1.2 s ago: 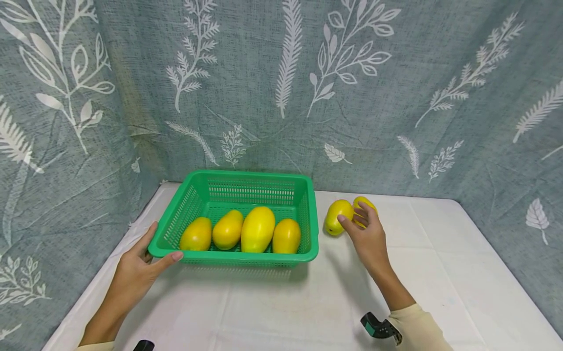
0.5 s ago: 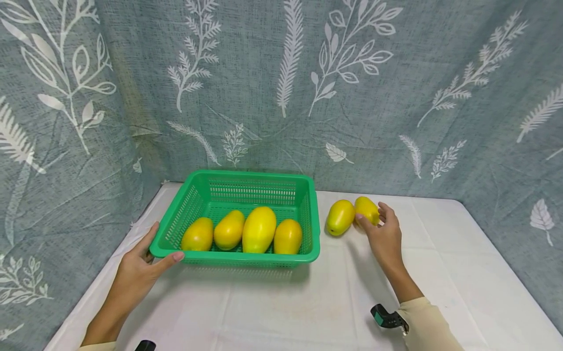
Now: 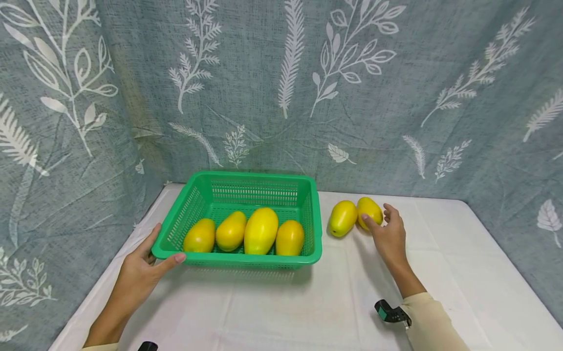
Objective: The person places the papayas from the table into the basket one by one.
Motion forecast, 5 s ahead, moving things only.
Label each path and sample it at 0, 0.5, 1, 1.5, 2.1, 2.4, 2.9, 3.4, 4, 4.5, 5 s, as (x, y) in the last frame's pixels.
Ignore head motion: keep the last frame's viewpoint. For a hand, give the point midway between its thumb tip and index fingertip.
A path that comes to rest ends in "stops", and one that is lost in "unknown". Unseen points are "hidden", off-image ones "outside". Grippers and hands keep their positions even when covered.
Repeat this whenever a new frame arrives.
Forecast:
yellow papaya: (369, 213) (370, 211) (370, 212) (370, 213) (375, 212) (377, 210) (368, 206) (358, 204) (342, 204) (326, 208) (312, 213)
right hand: (361, 208) (360, 210) (360, 211) (360, 212) (366, 210) (367, 207) (360, 203) (351, 201) (334, 202) (320, 205) (307, 211)

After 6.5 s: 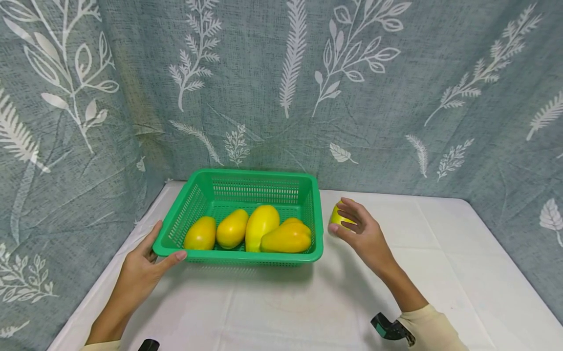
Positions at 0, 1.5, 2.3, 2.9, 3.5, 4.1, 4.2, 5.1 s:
yellow papaya: (341, 215) (341, 215) (340, 214) (341, 213) (344, 214) (345, 209) (343, 208) (331, 199)
right hand: (323, 211) (335, 210) (331, 209) (333, 211) (335, 211) (336, 205) (335, 204) (323, 197)

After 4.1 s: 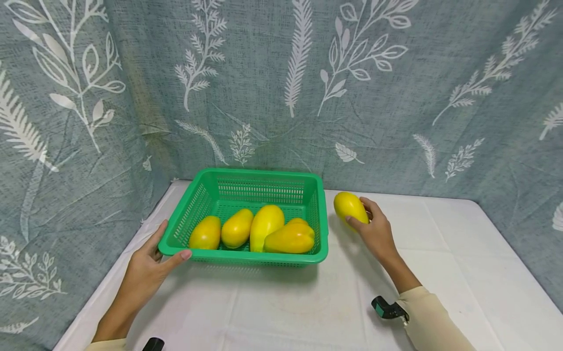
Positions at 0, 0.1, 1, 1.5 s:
yellow papaya: (351, 210) (350, 209) (338, 201) (323, 201)
right hand: (341, 206) (340, 205) (328, 197) (315, 196)

